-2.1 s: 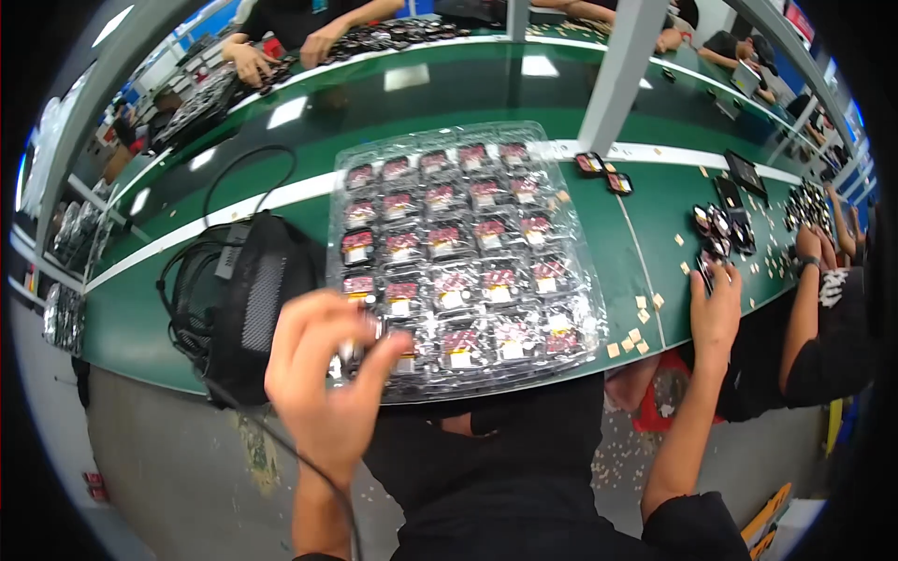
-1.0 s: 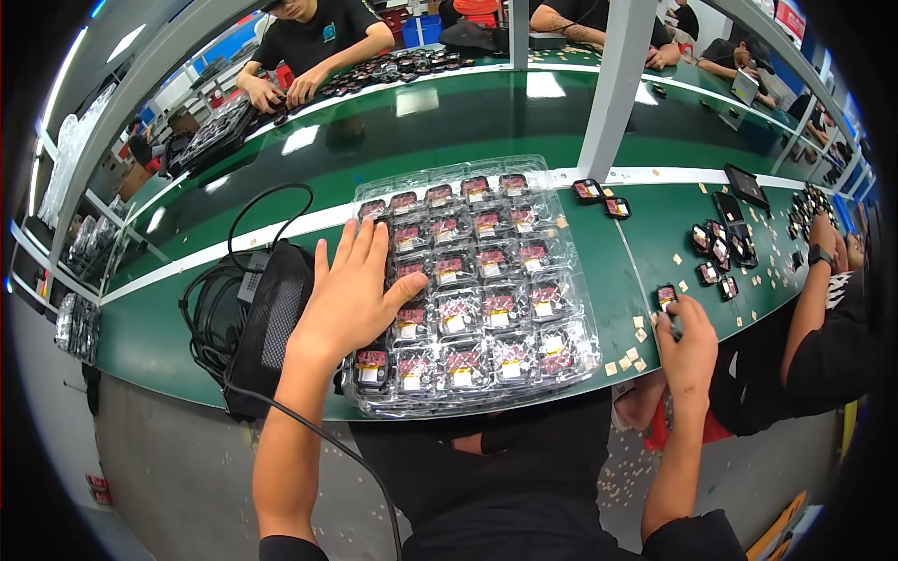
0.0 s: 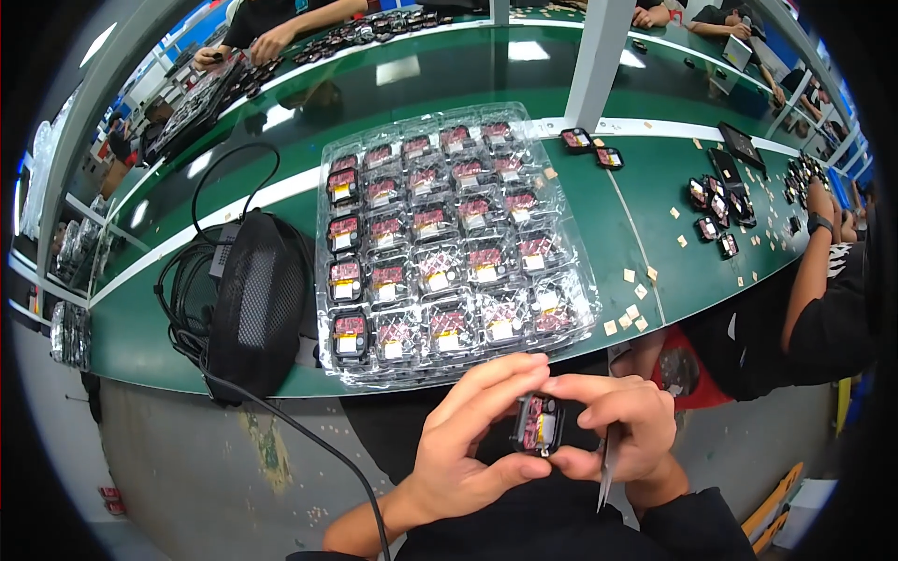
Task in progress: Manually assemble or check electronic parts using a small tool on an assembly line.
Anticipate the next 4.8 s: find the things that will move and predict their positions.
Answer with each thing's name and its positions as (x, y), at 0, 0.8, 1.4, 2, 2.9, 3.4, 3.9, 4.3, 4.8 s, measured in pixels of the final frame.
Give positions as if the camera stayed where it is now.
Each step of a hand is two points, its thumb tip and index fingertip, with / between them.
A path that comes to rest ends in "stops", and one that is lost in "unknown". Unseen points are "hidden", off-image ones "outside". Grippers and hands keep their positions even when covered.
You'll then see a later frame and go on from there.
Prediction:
open black smartwatch case with red circuit board: (537, 425) (444, 432) (481, 448) (453, 429) (457, 429) (431, 443) (334, 159) (355, 152) (352, 157)
metal tweezers: (606, 470) (539, 424) (550, 487) (499, 426) (494, 415) (553, 386) (612, 256) (607, 268) (584, 224)
left hand: (545, 480)/(532, 362) (459, 452)/(450, 390) (510, 475)/(478, 406) (452, 461)/(447, 393) (454, 454)/(453, 393) (440, 479)/(423, 410) (340, 171)/(325, 164) (362, 165)/(360, 160) (364, 179)/(357, 162)
right hand: (539, 458)/(581, 412) (529, 447)/(530, 405) (500, 474)/(500, 453) (502, 439)/(489, 391) (505, 422)/(497, 404) (562, 383)/(557, 367) (620, 265)/(617, 256) (613, 271)/(610, 261) (601, 227)/(600, 222)

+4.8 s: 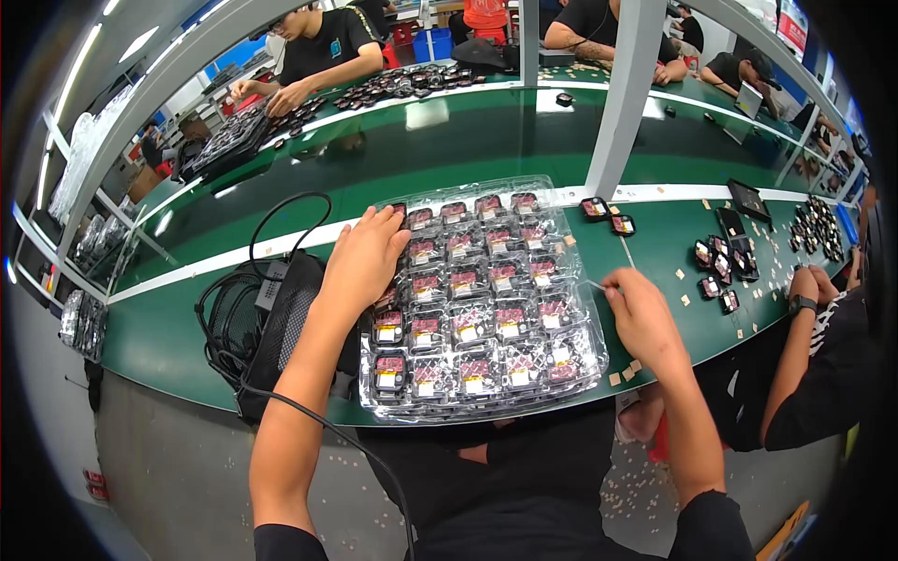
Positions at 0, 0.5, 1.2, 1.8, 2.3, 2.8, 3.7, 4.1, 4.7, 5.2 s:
open black smartwatch case with red circuit board: hidden hidden hidden (614, 299) (625, 325) (619, 385) (505, 461) stops
metal tweezers: (599, 285) (590, 220) (599, 270) (613, 308) (621, 325) (602, 363) (548, 449) (538, 451) stops
left hand: (405, 233)/(398, 215) (431, 269)/(400, 224) (428, 268)/(400, 229) (424, 269)/(400, 233) (438, 277)/(401, 224) (568, 460)/(560, 388) (515, 499)/(486, 439) (519, 496)/(494, 435) stops
right hand: (614, 288)/(613, 283) (591, 231)/(598, 205) (599, 278)/(601, 260) (615, 318)/(616, 295) (615, 332)/(624, 313) (591, 417)/(647, 368) (559, 463)/(538, 425) (550, 456)/(551, 439) stops

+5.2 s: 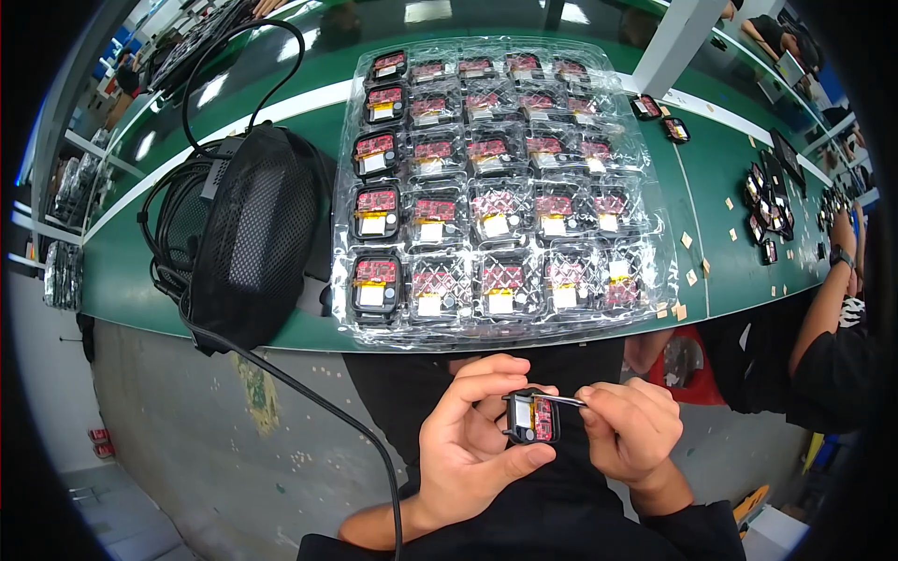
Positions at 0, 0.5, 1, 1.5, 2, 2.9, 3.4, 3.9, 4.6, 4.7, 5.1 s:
open black smartwatch case with red circuit board: (532, 418) (536, 416) (537, 413) (539, 414) (548, 418) (436, 82) (439, 64) stops
open black smartwatch case with red circuit board: (645, 107) (645, 107) (645, 107) (645, 107) (645, 107) (645, 107) (645, 107) (645, 107) (662, 180) (685, 190) (662, 259)
metal tweezers: (565, 400) (565, 400) (564, 399) (562, 404) (572, 404) (672, 249) (654, 254) (651, 200) (661, 195) (687, 211) (704, 403)
left hand: (550, 457)/(520, 381) (555, 458)/(524, 382) (556, 452)/(523, 373) (556, 450)/(525, 377) (561, 457)/(541, 378) (454, 105)/(422, 75) (461, 84)/(435, 81) (456, 90)/(436, 74) (634, 303)/(665, 263) (650, 379)/(687, 346) (622, 412)/(648, 390)
right hand: (577, 405)/(586, 390) (574, 407)/(583, 392) (567, 408)/(577, 395) (568, 416)/(573, 400) (580, 415)/(588, 400) (678, 260)/(673, 249) (661, 264)/(664, 254) (666, 219)/(669, 209) (658, 203)/(668, 187) (679, 210)/(691, 197) (641, 422)/(657, 399)

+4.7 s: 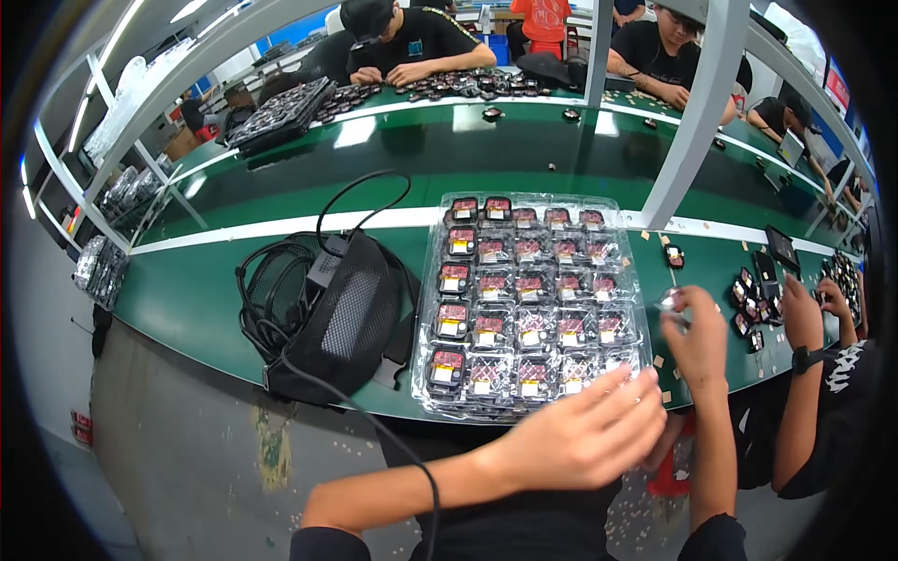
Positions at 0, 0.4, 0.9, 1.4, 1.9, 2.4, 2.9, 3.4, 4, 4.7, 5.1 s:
open black smartwatch case with red circuit board: (671, 303) (644, 356) (578, 450) (533, 442) (531, 442) (528, 441) (533, 445) (540, 443) (529, 426) (536, 198) (534, 201)
metal tweezers: (675, 318) (673, 449) (622, 441) (575, 432) (561, 442) (559, 441) (565, 441) (567, 441) (665, 383) (657, 344) (655, 343)
left hand: (630, 433)/(654, 408) (611, 460)/(627, 438) (592, 475)/(586, 427) (557, 476)/(533, 417) unknown
right hand: (668, 318)/(678, 307) (623, 462)/(639, 451) (620, 458)/(608, 424) (582, 441)/(579, 424) (571, 445)/(574, 433) (573, 443)/(571, 435) (578, 438)/(581, 435) (579, 444)/(575, 434) (668, 387)/(662, 378) (663, 347)/(657, 347) (662, 347)/(656, 346)

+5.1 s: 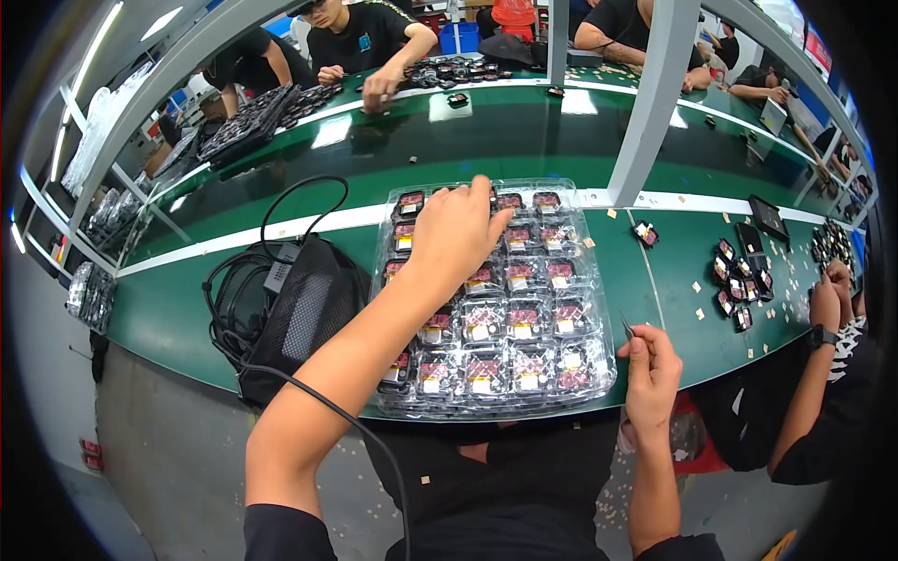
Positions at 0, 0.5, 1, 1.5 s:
open black smartwatch case with red circuit board: (645, 234) (640, 238) (640, 288) (519, 451)
metal tweezers: (629, 331) (641, 255) (668, 303) (573, 473)
left hand: (506, 214)/(481, 209) (513, 230)/(480, 180) (595, 490)/(600, 436) (531, 490)/(526, 425)
right hand: (636, 335)/(630, 334) (639, 265)/(647, 244) (635, 312)/(658, 293) (524, 499)/(562, 447)

